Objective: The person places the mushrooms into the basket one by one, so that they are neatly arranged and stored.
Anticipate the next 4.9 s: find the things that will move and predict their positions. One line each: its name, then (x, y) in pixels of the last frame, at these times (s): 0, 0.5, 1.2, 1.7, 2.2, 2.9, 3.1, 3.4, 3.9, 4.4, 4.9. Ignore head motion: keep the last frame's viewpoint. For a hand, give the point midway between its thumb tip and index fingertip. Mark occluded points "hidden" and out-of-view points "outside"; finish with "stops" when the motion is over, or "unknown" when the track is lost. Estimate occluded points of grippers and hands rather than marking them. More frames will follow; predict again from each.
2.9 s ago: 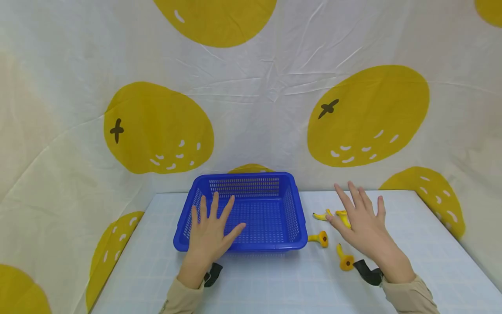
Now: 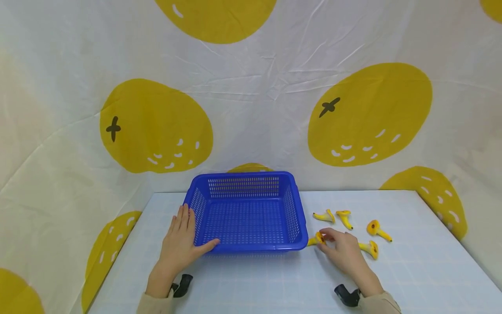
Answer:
yellow chanterelle mushroom: (318, 239) (316, 240) (319, 239) (321, 234) (326, 227) (330, 220) (331, 215) (326, 208) (312, 193) (287, 184) (255, 184)
right hand: (319, 242) (319, 243) (320, 239) (322, 230) (328, 222) (333, 213) (332, 208) (325, 200) (310, 185) (284, 175) (251, 177)

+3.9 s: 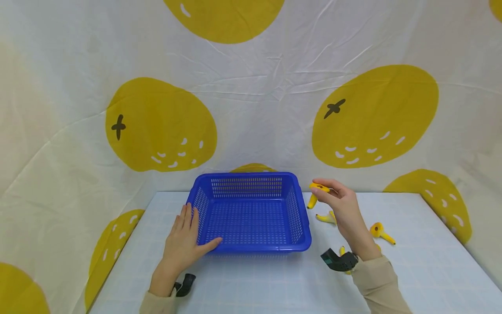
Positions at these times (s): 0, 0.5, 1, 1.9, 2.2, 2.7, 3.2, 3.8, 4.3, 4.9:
yellow chanterelle mushroom: (316, 194) (291, 184) (260, 184) (234, 202) (233, 202) (236, 204) (236, 205) (237, 208) stops
right hand: (313, 186) (288, 176) (255, 177) (226, 197) (226, 197) (232, 200) (233, 202) stops

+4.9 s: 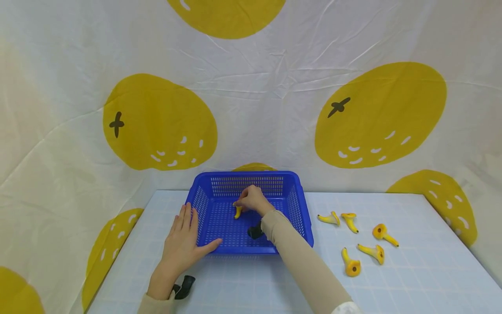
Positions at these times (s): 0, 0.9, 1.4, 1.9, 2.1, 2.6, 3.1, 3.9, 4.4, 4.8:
yellow chanterelle mushroom: (329, 218) (329, 218) (329, 218) (329, 218) (329, 218) (329, 218) (330, 218) (329, 217) (329, 210) (326, 198)
right hand: (235, 206) (236, 186) (251, 177) (296, 187) (312, 193) (334, 210) (336, 219) (337, 219) (336, 211) (332, 196)

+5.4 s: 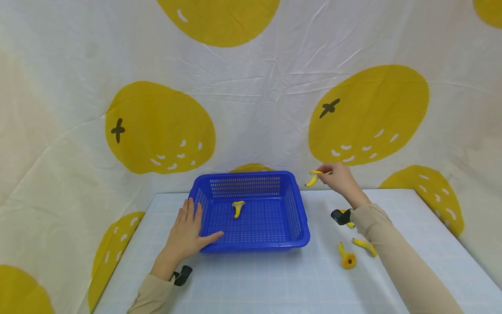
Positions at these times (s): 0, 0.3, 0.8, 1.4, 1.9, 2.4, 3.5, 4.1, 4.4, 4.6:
yellow chanterelle mushroom: (315, 178) (302, 175) (274, 187) (263, 198) (262, 199) (262, 199) (256, 205) stops
right hand: (318, 175) (306, 171) (277, 184) (265, 195) (263, 196) (263, 196) (255, 201) stops

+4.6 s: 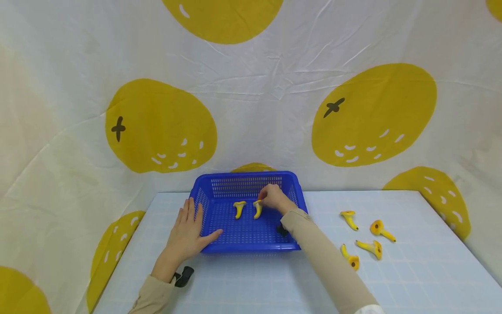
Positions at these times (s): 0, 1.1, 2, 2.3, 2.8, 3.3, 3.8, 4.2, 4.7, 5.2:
right hand: (258, 204) (259, 205) (254, 204) (254, 201) (257, 183) (266, 166) (280, 157) (319, 162) (359, 184) (353, 205)

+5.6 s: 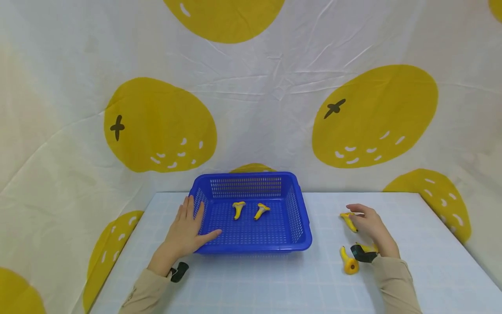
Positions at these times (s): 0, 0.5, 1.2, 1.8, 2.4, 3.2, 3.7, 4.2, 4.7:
yellow chanterelle mushroom: (348, 221) (349, 222) (347, 220) (350, 213) (349, 205) (325, 183) (295, 174) (257, 171) (230, 180)
right hand: (350, 214) (351, 220) (351, 219) (352, 211) (350, 201) (327, 179) (295, 171) (256, 168) (229, 178)

